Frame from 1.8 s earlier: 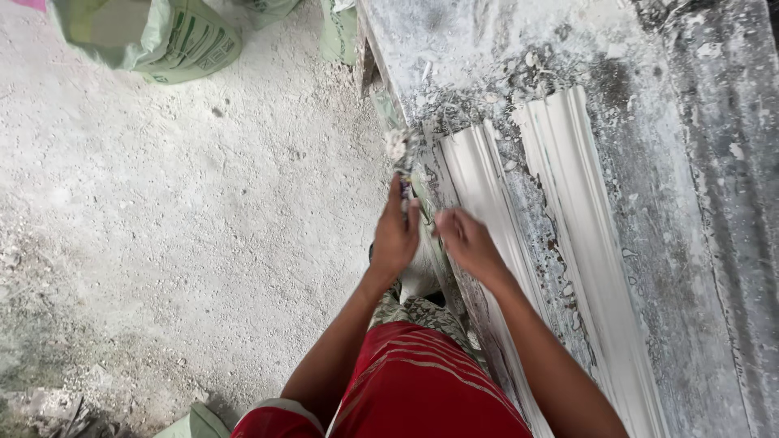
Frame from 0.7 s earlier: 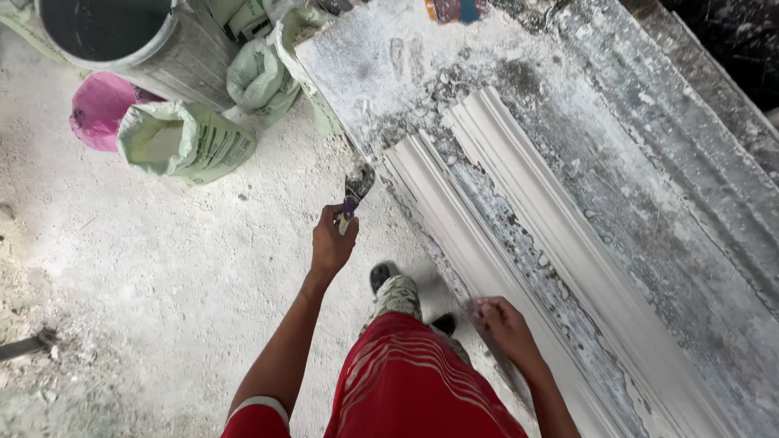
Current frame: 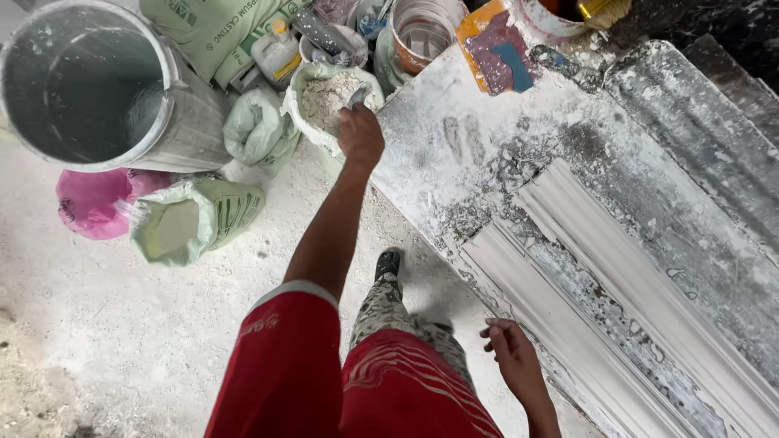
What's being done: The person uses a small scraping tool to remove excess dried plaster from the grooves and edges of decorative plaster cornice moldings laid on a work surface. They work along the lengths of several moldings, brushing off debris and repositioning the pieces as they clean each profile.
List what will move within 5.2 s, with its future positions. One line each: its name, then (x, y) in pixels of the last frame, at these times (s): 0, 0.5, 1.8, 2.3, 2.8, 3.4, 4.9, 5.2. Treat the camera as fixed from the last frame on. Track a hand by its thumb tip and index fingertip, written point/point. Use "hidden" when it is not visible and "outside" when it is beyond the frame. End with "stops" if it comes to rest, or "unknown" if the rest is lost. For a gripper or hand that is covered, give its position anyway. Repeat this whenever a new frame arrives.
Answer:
small metal scraper with purple handle: (357, 103) (390, 148) (468, 206) (453, 216) (439, 207) (355, 208) (457, 283) (460, 284)
left hand: (370, 118)/(356, 105) (403, 176)/(400, 158) (447, 234)/(452, 194) (427, 231)/(439, 198) (423, 232)/(425, 201) (358, 228)/(360, 216) (427, 285)/(441, 288) (431, 284)/(443, 286)
right hand: (494, 330)/(487, 324) (503, 328)/(498, 322) (462, 366)/(458, 358) (467, 343)/(464, 336) (456, 334)/(454, 329) (459, 355)/(455, 349) (501, 356)/(535, 371) (504, 349)/(533, 358)

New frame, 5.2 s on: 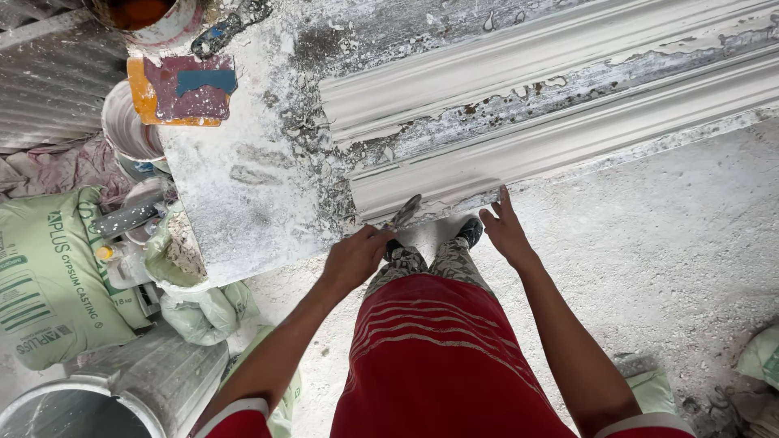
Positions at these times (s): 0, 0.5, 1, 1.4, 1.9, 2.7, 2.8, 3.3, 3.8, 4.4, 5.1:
small metal scraper with purple handle: (398, 219) (413, 212) (422, 209) (423, 207) (432, 203) (434, 204) (433, 202) (441, 199) (417, 212) (456, 197) (450, 200)
left hand: (384, 246)/(393, 235) (397, 241)/(405, 229) (404, 236)/(412, 225) (408, 233)/(417, 223) (414, 227)/(423, 220) (412, 230)/(422, 221) (414, 228)/(423, 221) (423, 226)/(430, 217) (398, 237)/(409, 226) (439, 220)/(446, 212) (439, 219)/(443, 215)
right hand: (477, 207)/(503, 180) (478, 206)/(499, 180) (477, 207)/(498, 180) (476, 208)/(497, 180) (479, 209)/(496, 180) (476, 217)/(496, 189) (476, 216)/(496, 189) (477, 215)/(495, 189) (472, 218)/(493, 188) (473, 213)/(492, 185) (483, 226)/(482, 209)

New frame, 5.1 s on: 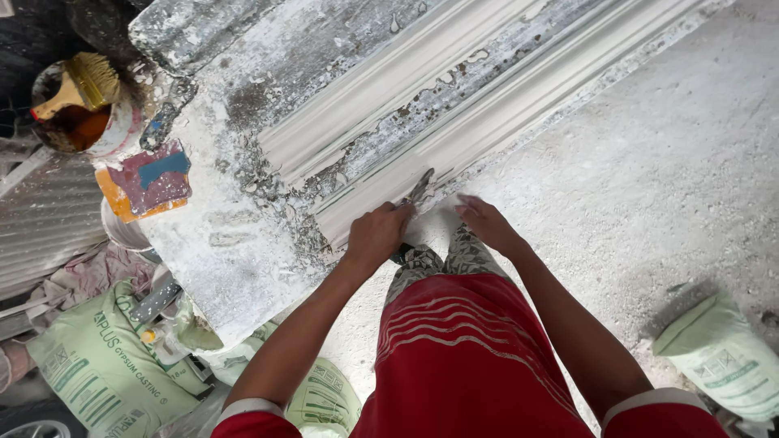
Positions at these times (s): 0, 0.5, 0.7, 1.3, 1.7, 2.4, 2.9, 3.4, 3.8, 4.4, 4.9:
small metal scraper with purple handle: (414, 195) (439, 173) (429, 177) (459, 152) (492, 134) (519, 119) (527, 107) (519, 108) (545, 89) (579, 69) (644, 28)
left hand: (408, 216)/(413, 211) (431, 198)/(435, 189) (423, 199)/(429, 186) (451, 179)/(457, 165) (485, 160)/(491, 148) (509, 146)/(514, 136) (523, 132)/(524, 120) (509, 131)/(515, 119) (534, 116)/(539, 102) (570, 92)/(573, 79) (636, 50)/(638, 39)
right hand: (457, 208)/(454, 191) (495, 185)/(486, 188) (533, 174)/(521, 173) (594, 138)/(579, 136) (587, 140)/(574, 135) (595, 173)/(582, 168) (617, 139)/(602, 137) (690, 65)/(671, 60) (665, 51)/(668, 23) (645, 61)/(647, 35) (663, 73)/(648, 61)

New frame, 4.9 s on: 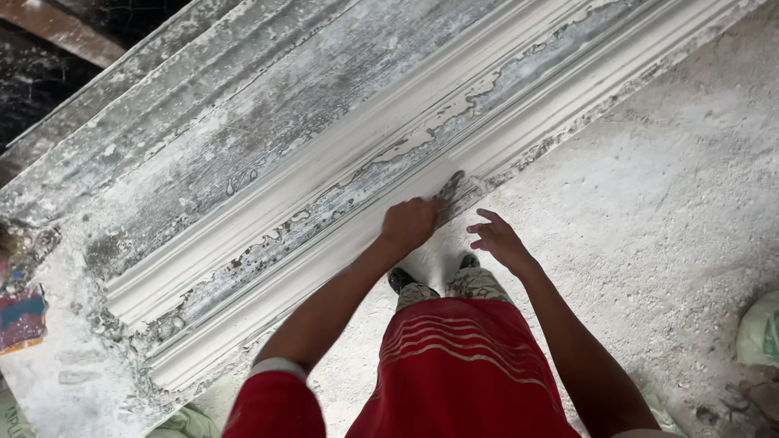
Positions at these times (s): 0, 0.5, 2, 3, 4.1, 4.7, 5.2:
small metal scraper with purple handle: (446, 195) (475, 172) (524, 139) (537, 127) (568, 109) (602, 88) (603, 86)
left hand: (439, 214)/(445, 202) (469, 193)/(473, 180) (514, 161)/(519, 149) (528, 148)/(529, 142) (565, 129)/(561, 123) (593, 108)/(598, 95) (596, 106)/(601, 91)
right hand: (477, 225)/(475, 209) (532, 188)/(525, 177) (602, 161)/(594, 150) (656, 90)/(640, 83) (643, 88)/(648, 66) (651, 105)/(648, 91) (665, 109)/(660, 97)

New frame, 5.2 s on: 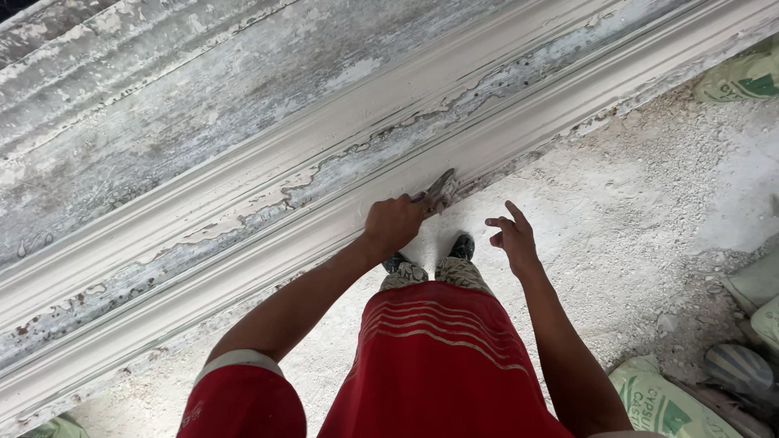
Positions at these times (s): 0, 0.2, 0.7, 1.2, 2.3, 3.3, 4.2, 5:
small metal scraper with purple handle: (431, 193) (417, 199) (428, 195) (449, 182) (515, 148) (536, 133) (582, 111) (579, 121)
left hand: (420, 214)/(430, 197) (410, 222)/(416, 209) (419, 215)/(421, 205) (443, 199)/(444, 191) (501, 171)/(507, 160) (534, 148)/(534, 141) (566, 138)/(572, 124) (573, 141)/(574, 129)
right hand: (500, 217)/(506, 199) (511, 219)/(516, 201) (511, 227)/(515, 208) (537, 212)/(537, 194) (595, 148)/(593, 128) (609, 153)/(608, 134) (628, 147)/(623, 130) (664, 125)/(654, 111)

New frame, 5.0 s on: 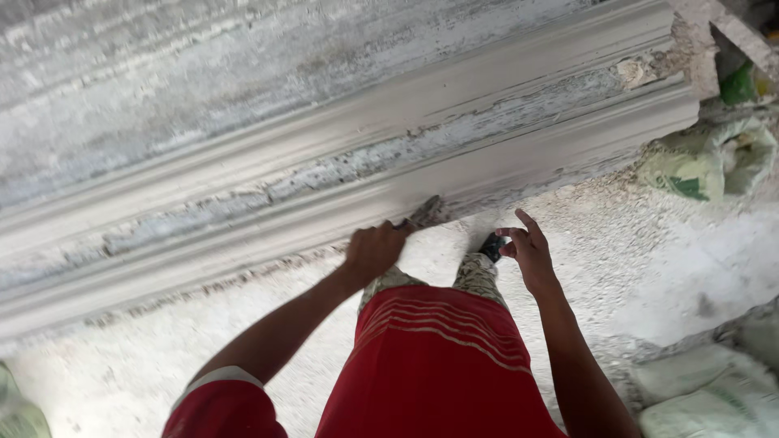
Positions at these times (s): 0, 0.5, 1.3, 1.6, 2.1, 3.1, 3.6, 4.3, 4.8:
small metal scraper with purple handle: (417, 217) (424, 211) (454, 203) (482, 195) (487, 192) (594, 158) (615, 155) (647, 173) (530, 212)
left hand: (405, 235)/(414, 223) (413, 234)/(419, 222) (439, 222)/(447, 212) (469, 215)/(476, 202) (474, 211)/(480, 201) (575, 184)/(581, 171) (611, 178)/(616, 164) (638, 192)/(649, 179) (538, 217)/(533, 219)
right hand: (514, 232)/(516, 213) (587, 195)/(585, 176) (589, 235)/(592, 216) (595, 238)/(597, 221) (661, 189)/(661, 172) (665, 199)/(664, 184) (669, 207)/(667, 192) (664, 213)/(656, 198) (630, 214)/(618, 206)

